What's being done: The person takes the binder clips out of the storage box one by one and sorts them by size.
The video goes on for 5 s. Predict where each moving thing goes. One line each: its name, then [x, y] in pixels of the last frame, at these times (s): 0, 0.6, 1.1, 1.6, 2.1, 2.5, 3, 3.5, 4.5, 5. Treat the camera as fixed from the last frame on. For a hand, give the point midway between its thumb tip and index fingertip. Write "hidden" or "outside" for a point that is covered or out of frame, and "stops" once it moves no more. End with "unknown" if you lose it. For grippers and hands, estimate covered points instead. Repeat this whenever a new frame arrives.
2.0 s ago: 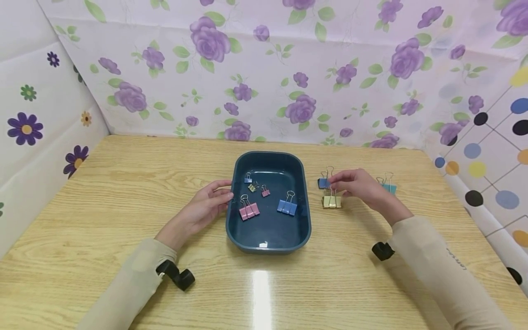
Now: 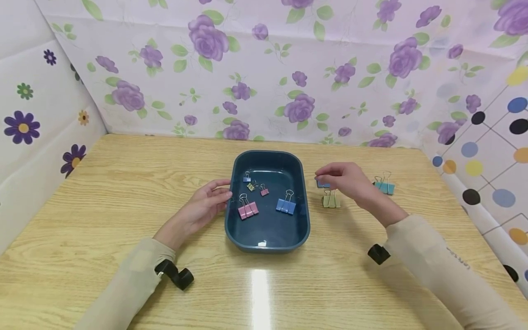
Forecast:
large blue binder clip: [285, 206] [285, 206] [285, 206] [285, 208] [281, 212] [279, 212] [275, 210] [278, 207] [305, 189] [329, 183]
right hand: [313, 175] [293, 182] [281, 186] [279, 191] [275, 196] [273, 198] [271, 196] [273, 190] [297, 171] [321, 165]

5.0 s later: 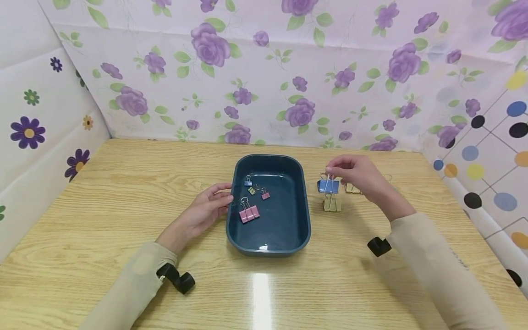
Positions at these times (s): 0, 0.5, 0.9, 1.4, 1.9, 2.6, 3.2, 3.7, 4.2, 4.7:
large blue binder clip: [329, 186] [350, 188] [357, 201] [361, 208] stops
right hand: [322, 169] [341, 172] [349, 184] [353, 190] [352, 191] [356, 177] [322, 173] [284, 155] [257, 148] [243, 173]

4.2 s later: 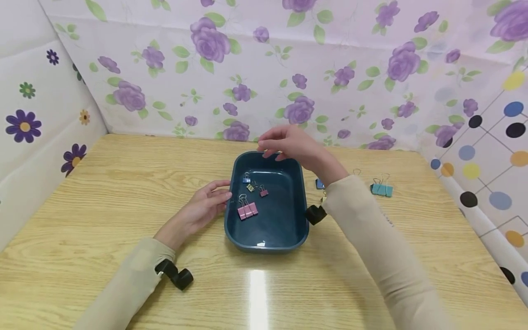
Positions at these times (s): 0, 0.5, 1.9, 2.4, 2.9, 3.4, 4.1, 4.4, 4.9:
large pink binder clip: [248, 211] [248, 211] [248, 211] [247, 208] [247, 194] [264, 174] [305, 181] [324, 182] [350, 184]
right hand: [256, 145] [241, 170] [238, 194] [239, 191] [241, 177] [260, 157] [299, 164] [318, 164] [344, 166]

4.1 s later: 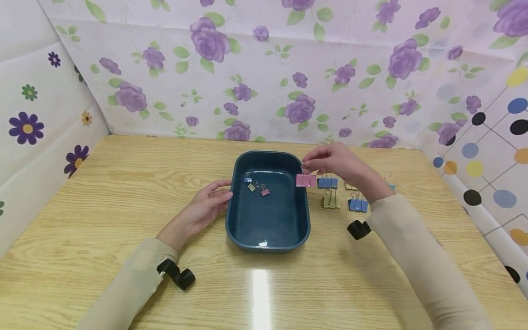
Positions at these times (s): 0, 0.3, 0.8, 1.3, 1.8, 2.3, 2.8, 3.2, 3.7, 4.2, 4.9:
large pink binder clip: [306, 181] [325, 181] [351, 183] [373, 192] [387, 204] [388, 212] stops
right hand: [300, 163] [319, 163] [345, 165] [367, 174] [380, 187] [382, 194] [382, 191] [385, 173] [359, 158] [315, 170] [276, 169]

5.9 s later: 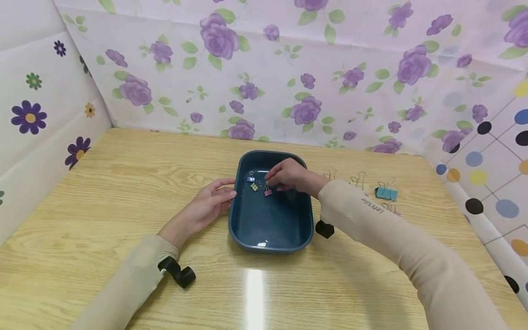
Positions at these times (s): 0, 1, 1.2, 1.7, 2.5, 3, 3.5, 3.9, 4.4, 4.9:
small pink binder clip: [268, 192] [267, 191] [268, 185] [280, 184] [321, 198] [333, 214] [338, 224] stops
right hand: [263, 181] [265, 184] [262, 178] [274, 176] [315, 188] [326, 206] [331, 215] [333, 217] [333, 213] [334, 192]

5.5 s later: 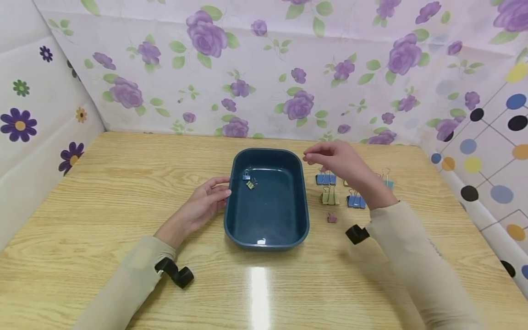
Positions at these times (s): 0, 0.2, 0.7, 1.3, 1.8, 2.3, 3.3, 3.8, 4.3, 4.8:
small yellow binder clip: [250, 184] [250, 184] [250, 184] [250, 184] [250, 184] [250, 184] [251, 185] [250, 177] [256, 171] [284, 180]
right hand: [301, 155] [293, 146] [263, 129] [254, 150] [251, 167] [250, 177] [248, 178] [246, 170] [251, 162] [276, 171]

